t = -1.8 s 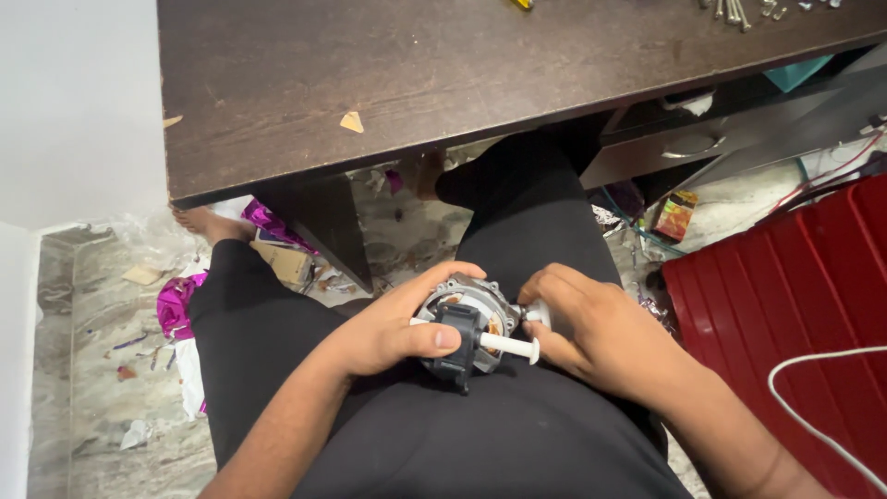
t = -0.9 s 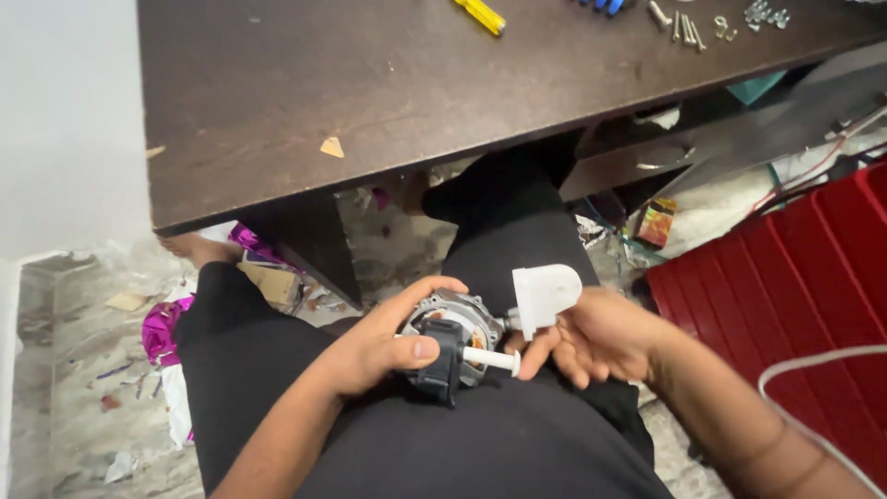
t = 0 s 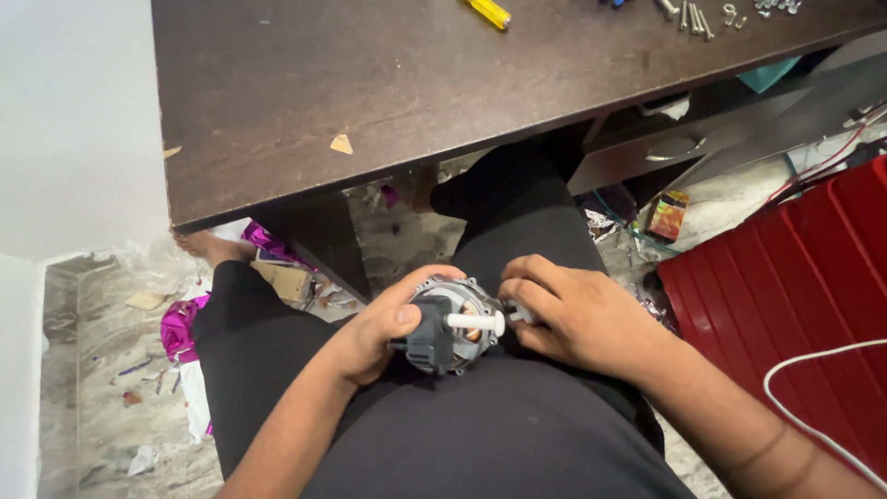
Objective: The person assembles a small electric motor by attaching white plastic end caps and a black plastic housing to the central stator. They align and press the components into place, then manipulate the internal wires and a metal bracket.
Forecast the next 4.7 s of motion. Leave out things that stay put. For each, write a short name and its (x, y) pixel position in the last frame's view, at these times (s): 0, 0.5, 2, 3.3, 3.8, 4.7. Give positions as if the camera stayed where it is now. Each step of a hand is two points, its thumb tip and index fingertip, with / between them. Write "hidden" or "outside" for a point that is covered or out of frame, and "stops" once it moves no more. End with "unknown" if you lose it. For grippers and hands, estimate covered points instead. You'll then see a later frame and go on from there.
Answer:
grey metal fan motor: (460, 316) (464, 317) (451, 312) (433, 304) (444, 299) (480, 304)
white plastic swivel bracket: (521, 312) (520, 317) (518, 285) (542, 213) (532, 220) (530, 239)
black plastic gearbox housing: (428, 334) (441, 343) (414, 319) (393, 281) (410, 275) (450, 288)
white knob pin with black cover: (473, 322) (489, 334) (451, 299) (413, 234) (419, 222) (456, 232)
left hand: (414, 312)/(464, 278) (431, 325)/(469, 281) (393, 292)/(455, 273) (340, 262)/(434, 269) (357, 279)/(453, 267) (448, 333)/(473, 278)
right hand: (517, 327)/(511, 294) (519, 338)/(514, 299) (549, 307)/(538, 277) (443, 350)/(440, 250) (459, 324)/(453, 248) (491, 342)/(502, 248)

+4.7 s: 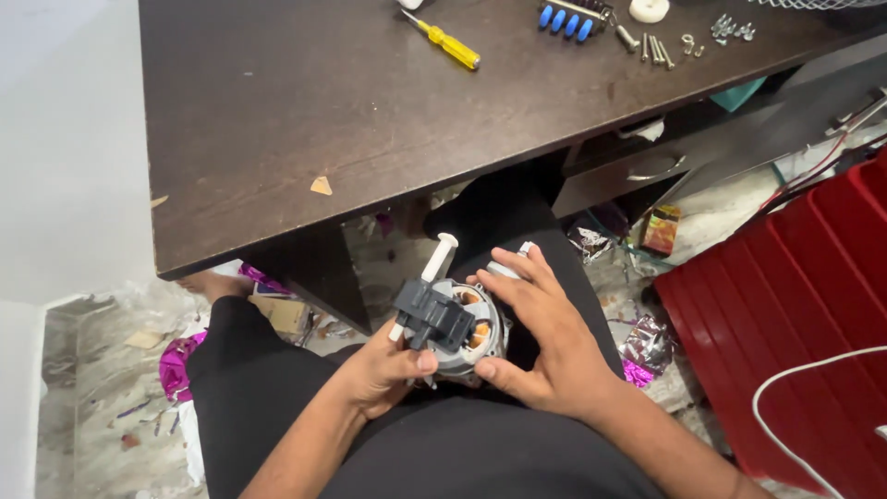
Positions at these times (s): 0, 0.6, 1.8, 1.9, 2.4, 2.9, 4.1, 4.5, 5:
grey metal fan motor: (464, 330) (456, 332) (445, 306) (439, 308) (429, 317) (425, 309) (387, 306) stops
white plastic swivel bracket: (510, 263) (499, 263) (488, 263) (485, 262) (464, 266) (456, 240) hidden hidden (417, 268)
black plastic gearbox housing: (434, 315) (420, 308) (415, 265) (409, 267) (377, 290) (374, 287) (320, 289) hidden hidden
white knob pin with black cover: (438, 259) (420, 255) (413, 223) (410, 227) (376, 242) (355, 238) (324, 264) hidden hidden
left hand: (433, 360)/(459, 301) (419, 342)/(455, 300) (420, 295)/(434, 262) (413, 296)/(427, 264) (418, 322)/(418, 277) (438, 327)/(419, 285) (375, 303)/(386, 282) (377, 312)/(386, 288) (389, 313)/(381, 276)
right hand: (475, 369)/(481, 275) (473, 367)/(472, 273) (449, 355)/(465, 263) (444, 357)/(459, 263) (442, 365)/(440, 272) (432, 373)/(432, 257) (411, 380)/(416, 253) (393, 355)/(416, 261) (402, 358)/(422, 274)

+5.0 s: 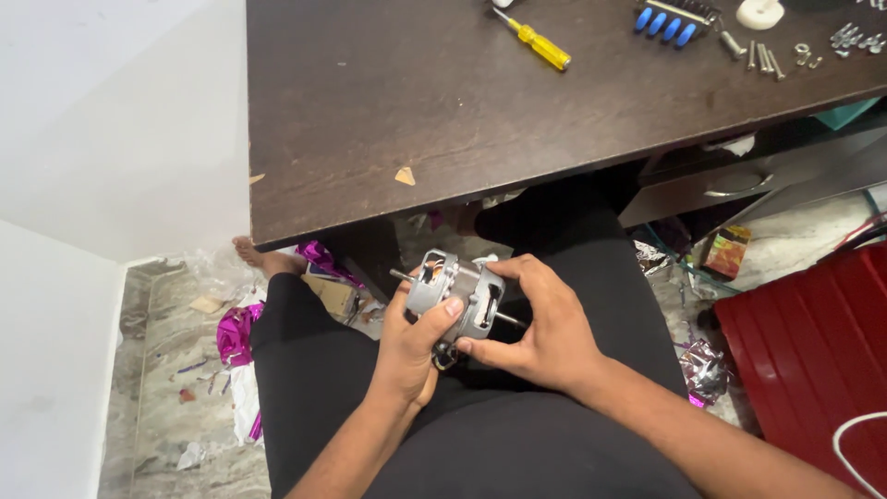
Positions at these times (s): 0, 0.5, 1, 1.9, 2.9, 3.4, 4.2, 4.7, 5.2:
white plastic swivel bracket: (486, 261) (505, 250) (516, 239) (505, 254) (488, 228) (511, 240) (522, 251) (518, 249) (513, 245)
left hand: (456, 302)/(447, 265) (452, 300)/(445, 267) (459, 297)/(457, 279) (451, 292)/(458, 288) (430, 289)/(451, 278) (458, 313)/(437, 265) (470, 333)/(439, 259) (488, 365)/(435, 261) (498, 340)/(453, 295)
right hand: (465, 347)/(492, 267) (473, 349)/(495, 275) (486, 345)/(485, 291) (470, 345)/(473, 302) (482, 311)/(504, 270) (485, 310)/(468, 285) (493, 333)/(483, 273) (487, 332)/(486, 292) (478, 315)/(483, 266)

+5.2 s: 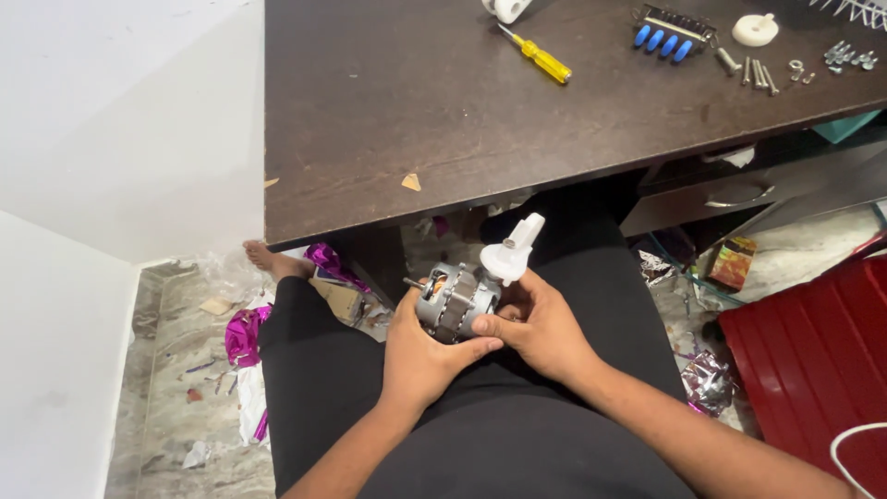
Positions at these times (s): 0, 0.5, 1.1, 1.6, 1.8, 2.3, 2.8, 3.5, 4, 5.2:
grey metal fan motor: (456, 304) (460, 324) (474, 329) (470, 328) (453, 327) (457, 331) (457, 326) (468, 333) (466, 332) (458, 322)
white plastic swivel bracket: (511, 252) (483, 248) (503, 257) (460, 262) (427, 259) (432, 261) (429, 260) (453, 285) (441, 285) (400, 275)
left hand: (495, 344)/(452, 300) (445, 336)/(467, 302) (457, 334)/(465, 302) (434, 290)/(471, 292) (424, 291)/(460, 295) (430, 292)/(466, 299) (422, 293)/(451, 292) (428, 307)/(456, 287) (424, 304)/(445, 288) (411, 315)/(445, 333)
right hand: (476, 321)/(482, 273) (491, 326)/(485, 286) (480, 341)/(482, 317) (460, 350)/(484, 294) (477, 316)/(474, 286) (480, 312)/(471, 286) (459, 361)/(466, 283) (465, 379)/(473, 276) (464, 377)/(482, 294) (527, 334)/(507, 315)

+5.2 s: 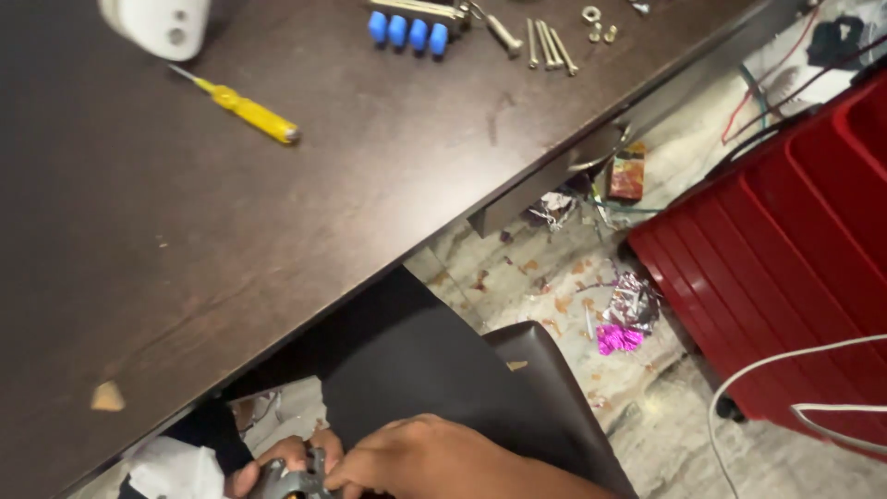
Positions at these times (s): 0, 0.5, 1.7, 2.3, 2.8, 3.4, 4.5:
grey metal fan motor: (292, 484) outside outside outside outside outside outside
white plastic swivel bracket: (177, 471) (164, 494) outside hidden hidden outside outside
black plastic gearbox housing: hidden hidden hidden hidden (498, 275) (544, 285) (603, 385)
white knob pin with black cover: hidden hidden hidden hidden (496, 285) hidden (607, 395)
left hand: (247, 465)/(298, 473) (219, 485)/(271, 480) outside outside outside outside outside
right hand: (369, 497)/(336, 482) outside/(312, 473) (339, 423)/(347, 401) (506, 332)/(516, 337) (547, 312)/(549, 298) (531, 317)/(515, 306) (596, 384)/(607, 359)

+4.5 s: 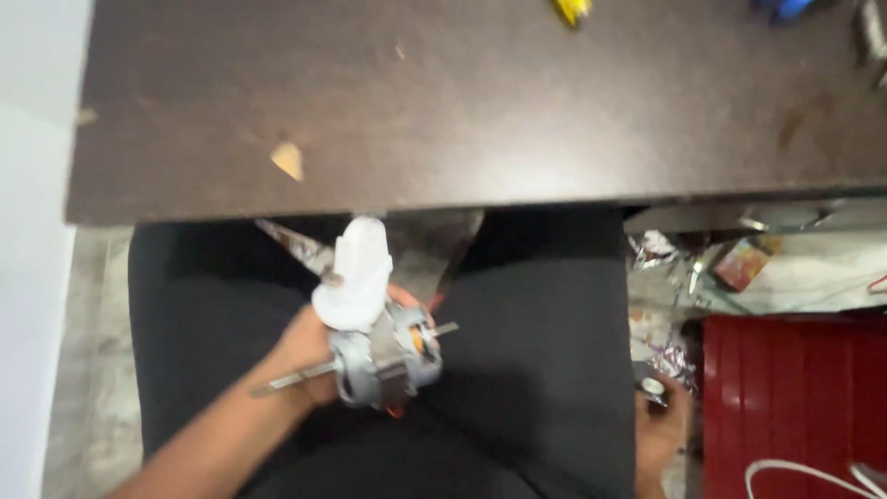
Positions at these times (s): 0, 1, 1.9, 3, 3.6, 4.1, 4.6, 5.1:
grey metal fan motor: (387, 356) (360, 377) (414, 408) (400, 414) (415, 391) (417, 401) (418, 403) (412, 389)
white plastic swivel bracket: (355, 276) (266, 368) (326, 454) (315, 455) (318, 411) (316, 424) (342, 437) (315, 424)
black plastic gearbox housing: (651, 381) (505, 269) (521, 291) (477, 386) (469, 349) (480, 365) (468, 375) (462, 357)
white knob pin with black cover: (653, 388) (544, 278) (559, 313) (464, 429) (461, 376) (485, 390) (546, 445) (564, 353)
left hand: (367, 285)/(404, 306) (338, 335)/(407, 313) (372, 411)/(425, 341) (368, 414)/(443, 359) (385, 356)/(443, 332) (384, 369)/(441, 345) (385, 378)/(446, 348) (377, 364)/(434, 338)
right hand: (641, 389)/(659, 374) (528, 273)/(521, 257) (513, 312)/(524, 268) (469, 420)/(483, 338) (485, 385)/(492, 322) (526, 363)/(522, 337) (580, 428)/(553, 396) (606, 403)/(576, 328)

